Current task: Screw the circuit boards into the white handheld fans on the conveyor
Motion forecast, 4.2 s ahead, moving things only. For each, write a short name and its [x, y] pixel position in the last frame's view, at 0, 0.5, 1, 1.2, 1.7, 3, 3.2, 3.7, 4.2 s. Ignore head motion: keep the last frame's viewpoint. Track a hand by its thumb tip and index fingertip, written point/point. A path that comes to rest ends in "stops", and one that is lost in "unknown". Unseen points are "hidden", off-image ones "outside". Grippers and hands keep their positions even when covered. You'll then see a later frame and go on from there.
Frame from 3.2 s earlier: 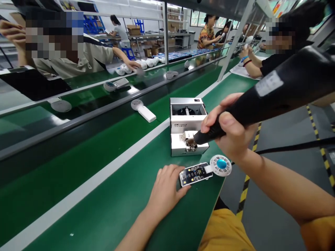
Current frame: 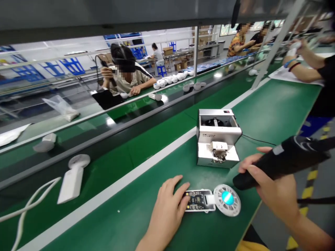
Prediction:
black electric screwdriver: [277, 162] [322, 120] [287, 123] [281, 145] [269, 147] [290, 167] [289, 155] [286, 124] [248, 148]
white handheld fan: [210, 200] [225, 187] [228, 185] [225, 187] [222, 186] [220, 187] [221, 188] [226, 186] [220, 189]
left hand: [185, 199]/[189, 188] [208, 199]/[211, 181] [213, 198]/[214, 179] [213, 198]/[214, 180] [213, 198]/[214, 180] [214, 198]/[214, 180] [216, 199]/[215, 181] [205, 197]/[204, 181] [211, 199]/[207, 181]
right hand: [247, 165]/[258, 152] [262, 131]/[275, 119] [237, 137]/[247, 127] [239, 157]/[246, 142] [231, 158]/[239, 146] [246, 176]/[253, 160] unknown

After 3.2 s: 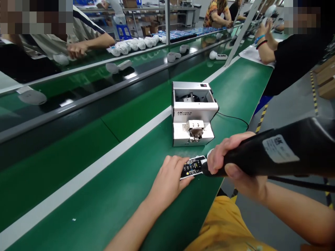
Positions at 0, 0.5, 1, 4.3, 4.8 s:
black electric screwdriver: [276, 129] [288, 87] [232, 125] [240, 152] [231, 139]
white handheld fan: [196, 167] [201, 166] [189, 171] [75, 128] [9, 140]
left hand: [191, 177]/[190, 161] [181, 177]/[180, 163] [187, 177]/[183, 162] [88, 140]/[98, 145] [119, 142]/[120, 137]

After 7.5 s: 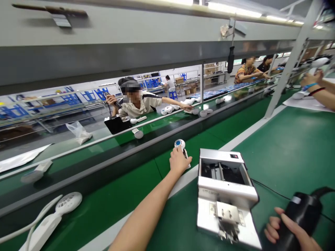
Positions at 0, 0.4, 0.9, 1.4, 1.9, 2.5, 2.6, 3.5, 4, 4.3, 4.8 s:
black electric screwdriver: hidden [294, 240] outside outside hidden outside outside hidden hidden hidden outside
white handheld fan: [181, 149] [173, 176] outside outside outside outside outside outside outside outside outside
left hand: [191, 158]/[185, 149] [172, 167]/[174, 164] outside outside outside outside outside outside outside outside outside

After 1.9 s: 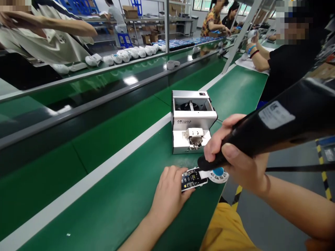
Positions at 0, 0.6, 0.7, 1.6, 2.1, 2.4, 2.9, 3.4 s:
black electric screwdriver: [267, 127] [243, 137] [238, 137] [269, 158] [265, 182] [271, 139] [251, 132] [223, 138]
left hand: [189, 188]/[187, 171] [190, 188]/[187, 172] [190, 188]/[188, 172] [191, 187]/[188, 170] [194, 189]/[189, 172] [181, 192]/[180, 173] [186, 188]/[184, 173] [189, 189]/[183, 171]
right hand: [220, 143]/[229, 125] [205, 154]/[214, 140] [202, 155]/[210, 140] [236, 170]/[239, 149] [223, 193]/[234, 170] [238, 145]/[249, 127] [212, 150]/[219, 131] [187, 160]/[192, 147]

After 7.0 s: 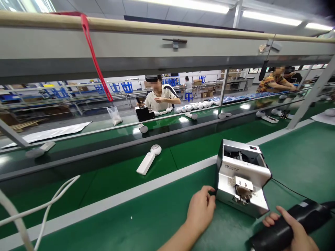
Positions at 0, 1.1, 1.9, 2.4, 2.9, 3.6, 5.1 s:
black electric screwdriver: [291, 227] [275, 227] [271, 229] [271, 230] [272, 231] [272, 231] [265, 233]
right hand: [277, 210]/[278, 210] [263, 213]/[266, 219] [263, 211]/[265, 217] [263, 212]/[265, 218] [264, 212]/[266, 218] [264, 212]/[266, 217] [266, 210]/[264, 212]

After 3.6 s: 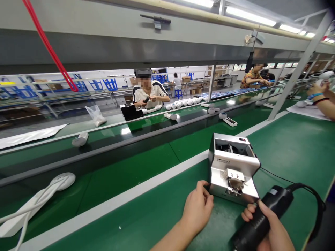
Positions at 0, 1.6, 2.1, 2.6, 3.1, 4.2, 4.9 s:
black electric screwdriver: [263, 218] [257, 221] [261, 218] [284, 205] [285, 205] [332, 221] [330, 167]
white handheld fan: [228, 119] [228, 119] [228, 119] [228, 119] [215, 114] [221, 229] [244, 219]
left hand: [209, 197]/[209, 187] [207, 193]/[207, 186] [204, 187]/[203, 182] [208, 138]/[207, 132] [203, 132]/[199, 131] [199, 245]/[205, 221] [224, 234]/[228, 214]
right hand: [255, 201]/[257, 205] [257, 198]/[255, 201] [261, 198]/[256, 197] [275, 194]/[271, 195] [275, 194]/[273, 195] [289, 211]/[297, 197] [284, 163]/[301, 156]

